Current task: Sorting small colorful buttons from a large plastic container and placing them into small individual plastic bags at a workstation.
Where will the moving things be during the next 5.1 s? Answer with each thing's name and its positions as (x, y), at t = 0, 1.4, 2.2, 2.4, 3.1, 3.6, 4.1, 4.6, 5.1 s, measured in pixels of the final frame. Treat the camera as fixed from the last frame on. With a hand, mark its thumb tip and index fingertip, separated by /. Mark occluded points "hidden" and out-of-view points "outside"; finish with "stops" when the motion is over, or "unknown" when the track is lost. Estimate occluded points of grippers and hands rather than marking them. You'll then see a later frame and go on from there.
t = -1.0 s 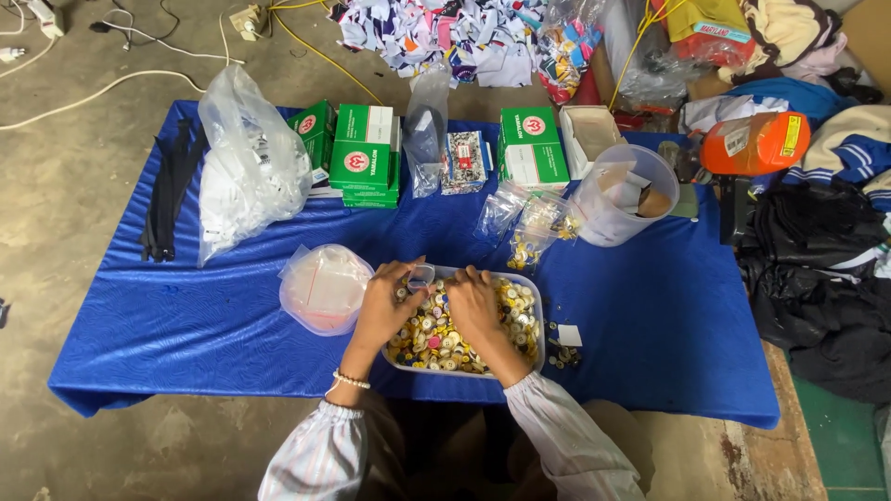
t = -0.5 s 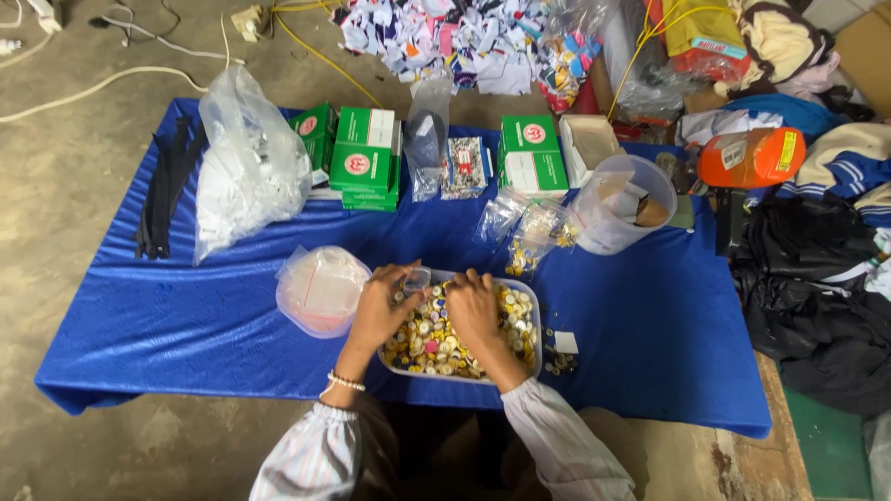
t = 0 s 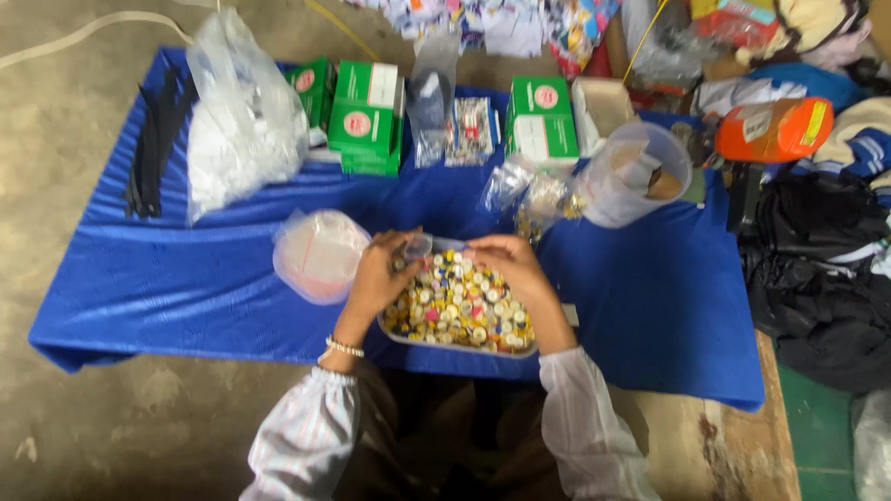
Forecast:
small clear plastic bag: (416, 248) (422, 255) (420, 256) (420, 255) (418, 257) (418, 258) (431, 273) stops
left hand: (424, 261)/(420, 240) (427, 273)/(421, 251) (425, 274)/(417, 250) (425, 272)/(417, 249) (425, 272)/(417, 251) (426, 273)/(418, 251) (437, 286)/(436, 263) stops
right hand: (470, 256)/(468, 244) (456, 281)/(452, 276) (445, 281)/(444, 279) (447, 277)/(450, 280) (445, 297)/(445, 296) (457, 280)/(453, 268) (451, 277)/(447, 267) (464, 263)/(458, 257) (455, 269)/(451, 263)

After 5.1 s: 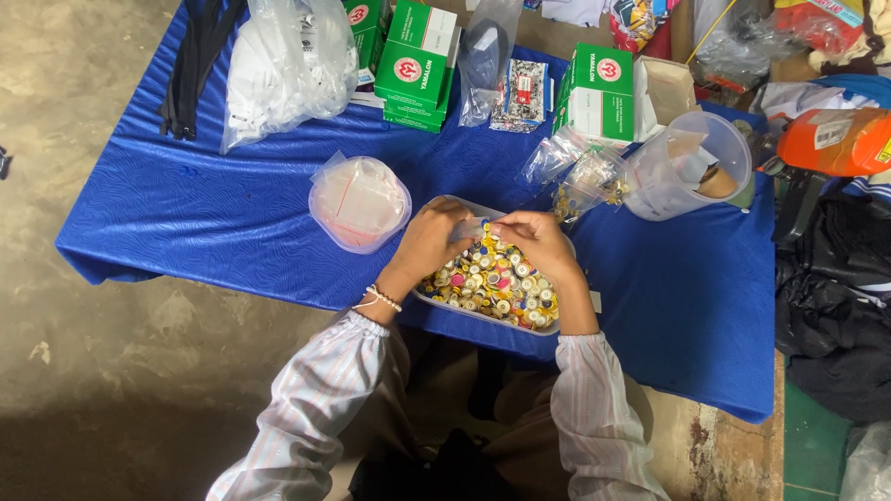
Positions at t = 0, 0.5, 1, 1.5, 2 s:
small clear plastic bag: (468, 230) (472, 231) (476, 230) (471, 233) (456, 198)
left hand: (473, 241)/(474, 220) (472, 245)/(473, 223) (472, 246)/(475, 224) (475, 248)/(475, 224) (469, 213)/(464, 190)

